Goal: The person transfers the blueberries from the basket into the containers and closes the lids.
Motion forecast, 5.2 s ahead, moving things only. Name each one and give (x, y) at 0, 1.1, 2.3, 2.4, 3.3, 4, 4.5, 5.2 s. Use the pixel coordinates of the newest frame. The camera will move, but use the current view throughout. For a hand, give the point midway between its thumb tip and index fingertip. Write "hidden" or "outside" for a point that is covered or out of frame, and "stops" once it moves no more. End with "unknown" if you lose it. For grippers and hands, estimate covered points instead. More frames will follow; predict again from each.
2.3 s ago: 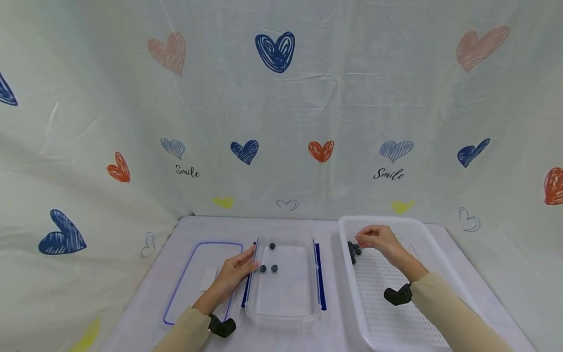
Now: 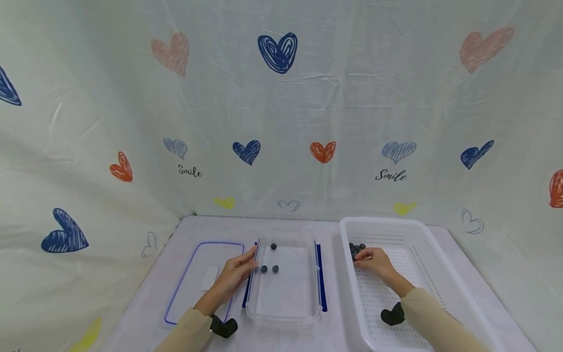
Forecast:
blueberry: (356, 257) (359, 256) (374, 250) (373, 249) (358, 245) (335, 242) (325, 240) (309, 242)
right hand: (355, 266) (361, 263) (375, 252) (374, 252) (360, 248) (335, 244) (325, 242) (309, 243)

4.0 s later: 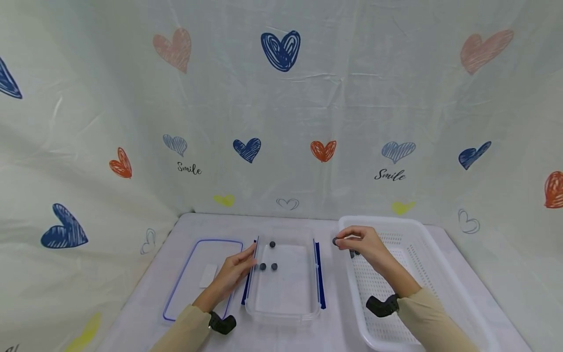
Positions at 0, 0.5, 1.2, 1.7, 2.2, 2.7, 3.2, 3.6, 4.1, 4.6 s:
blueberry: (335, 241) (325, 238) (309, 240) (301, 246) (296, 253) (291, 275) stops
right hand: (335, 242) (325, 240) (309, 241) (300, 247) (295, 254) (295, 256) (305, 247) (317, 240) (335, 234) (350, 237)

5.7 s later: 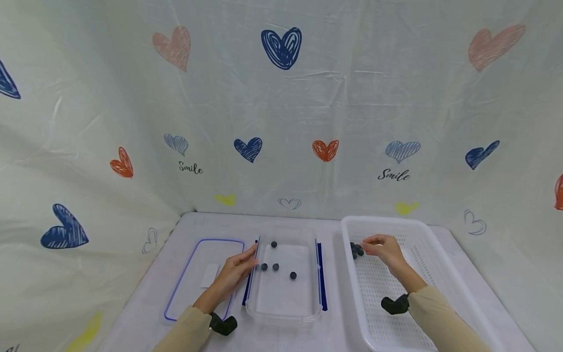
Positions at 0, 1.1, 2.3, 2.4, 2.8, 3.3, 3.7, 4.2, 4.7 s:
blueberry: (361, 252) (360, 252) (362, 249) (363, 247) (367, 243) (369, 241) (370, 238) (364, 236) (354, 233)
right hand: (362, 247) (360, 255) (363, 252) (364, 251) (367, 247) (368, 243) (371, 238) (366, 237) (355, 234)

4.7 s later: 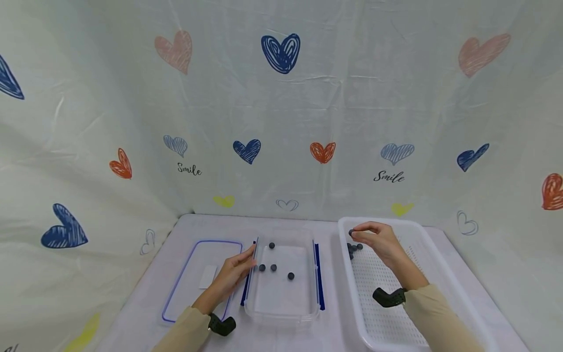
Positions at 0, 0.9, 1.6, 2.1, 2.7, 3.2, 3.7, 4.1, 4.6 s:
blueberry: (351, 233) (330, 232) (314, 238) (305, 247) (297, 254) (295, 269) stops
right hand: (352, 234) (330, 235) (314, 241) (305, 250) (297, 257) (295, 258) (304, 250) (318, 241) (340, 236)

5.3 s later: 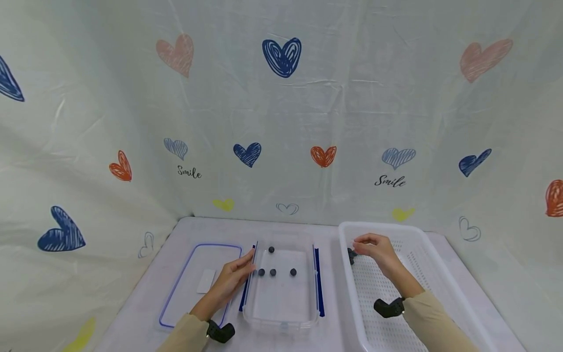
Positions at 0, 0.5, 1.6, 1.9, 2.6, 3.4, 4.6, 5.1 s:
blueberry: (352, 261) (352, 261) (352, 260) (352, 260) (354, 258) (359, 251) (339, 238) (320, 244)
right hand: (354, 245) (355, 256) (352, 265) (351, 266) (355, 264) (359, 253) (339, 241) (320, 248)

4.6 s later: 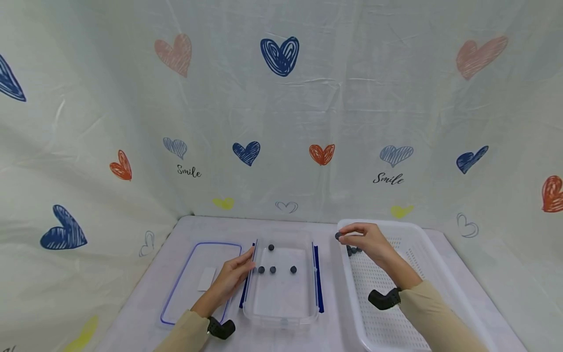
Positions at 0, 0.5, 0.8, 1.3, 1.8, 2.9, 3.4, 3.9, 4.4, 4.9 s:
blueberry: (338, 236) (319, 241) (311, 246) (302, 256) (296, 264) (299, 307) stops
right hand: (338, 238) (319, 245) (310, 249) (301, 259) (296, 267) (308, 253) (332, 243) (348, 240) (355, 240) (360, 243)

